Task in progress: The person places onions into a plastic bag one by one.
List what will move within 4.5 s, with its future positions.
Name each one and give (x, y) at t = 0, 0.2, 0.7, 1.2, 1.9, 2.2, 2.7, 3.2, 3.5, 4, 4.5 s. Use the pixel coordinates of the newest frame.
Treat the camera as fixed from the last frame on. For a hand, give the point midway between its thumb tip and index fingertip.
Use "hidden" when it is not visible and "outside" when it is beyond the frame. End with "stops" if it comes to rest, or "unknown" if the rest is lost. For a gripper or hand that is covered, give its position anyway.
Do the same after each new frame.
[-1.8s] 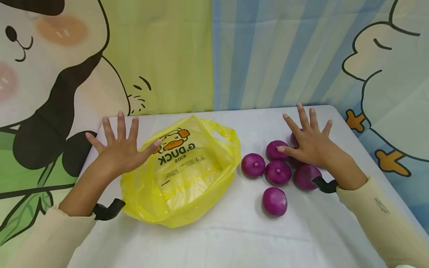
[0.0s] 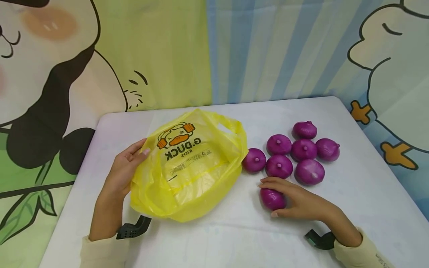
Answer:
purple onion: (273, 197) (272, 195) (274, 179) (275, 167) (256, 138) (243, 130) (214, 123) (177, 131) (175, 146) (182, 160) (195, 181)
right hand: (264, 202) (264, 199) (268, 182) (269, 168) (248, 140) (235, 131) (205, 124) (167, 134) (166, 152) (171, 167) (172, 164)

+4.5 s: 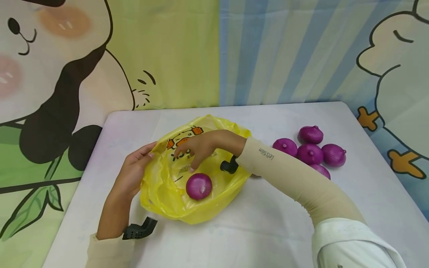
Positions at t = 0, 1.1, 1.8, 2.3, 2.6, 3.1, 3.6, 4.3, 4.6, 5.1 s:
purple onion: (263, 165) (263, 165) (263, 165) (263, 165) (263, 165) (263, 165) (262, 160) (264, 160) (267, 151) (270, 142)
right hand: (179, 164) (188, 152) (226, 127) (251, 128) (256, 142) (254, 150) (247, 155) (248, 160) (253, 151) (259, 139)

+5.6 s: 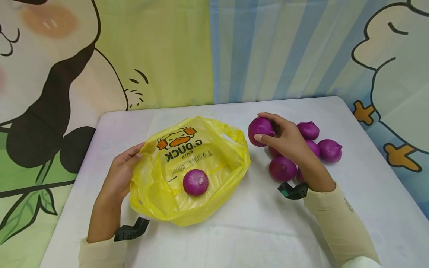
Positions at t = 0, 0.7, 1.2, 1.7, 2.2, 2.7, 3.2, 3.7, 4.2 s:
purple onion: (261, 132) (254, 124) (227, 124) (192, 126) (168, 138) (173, 149) (178, 157) stops
right hand: (255, 125) (250, 117) (222, 118) (184, 124) (157, 136) (162, 151) (166, 160) stops

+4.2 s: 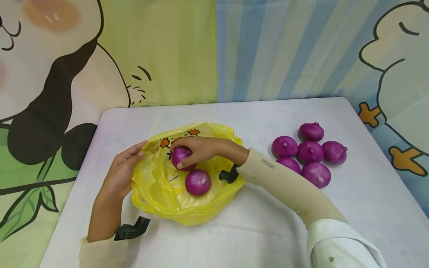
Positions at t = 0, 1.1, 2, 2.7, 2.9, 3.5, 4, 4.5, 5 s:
purple onion: (288, 165) (288, 165) (288, 165) (288, 165) (288, 165) (288, 165) (288, 165) (289, 177) (279, 182)
right hand: (172, 158) (178, 151) (212, 148) (253, 149) (260, 154) (293, 159) (295, 166) (280, 170) (266, 180)

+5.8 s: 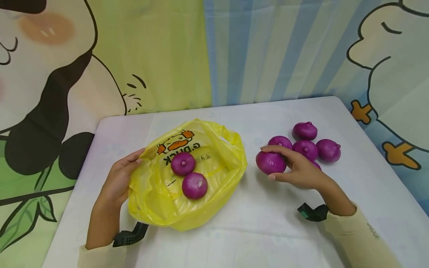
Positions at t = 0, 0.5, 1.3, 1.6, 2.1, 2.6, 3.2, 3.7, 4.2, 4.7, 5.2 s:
purple onion: (271, 162) (269, 148) (231, 135) (216, 135) (191, 141) (194, 152) (204, 164) (212, 176) stops
right hand: (265, 165) (263, 151) (225, 139) (209, 139) (182, 145) (184, 157) (190, 163) (191, 159) (197, 154) (216, 150) (242, 151)

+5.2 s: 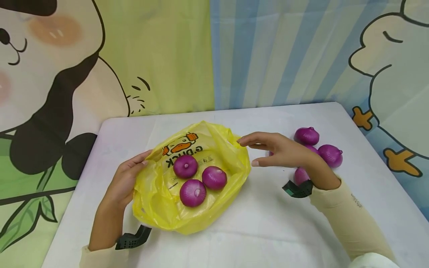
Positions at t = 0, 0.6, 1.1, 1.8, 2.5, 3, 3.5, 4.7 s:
purple onion: (304, 177) (304, 177) (304, 177) (306, 184) (306, 180) (302, 172) (301, 162) (248, 133)
right hand: (246, 154) (278, 163) (301, 167) (297, 179) (296, 177) (292, 168) (289, 160) (237, 135)

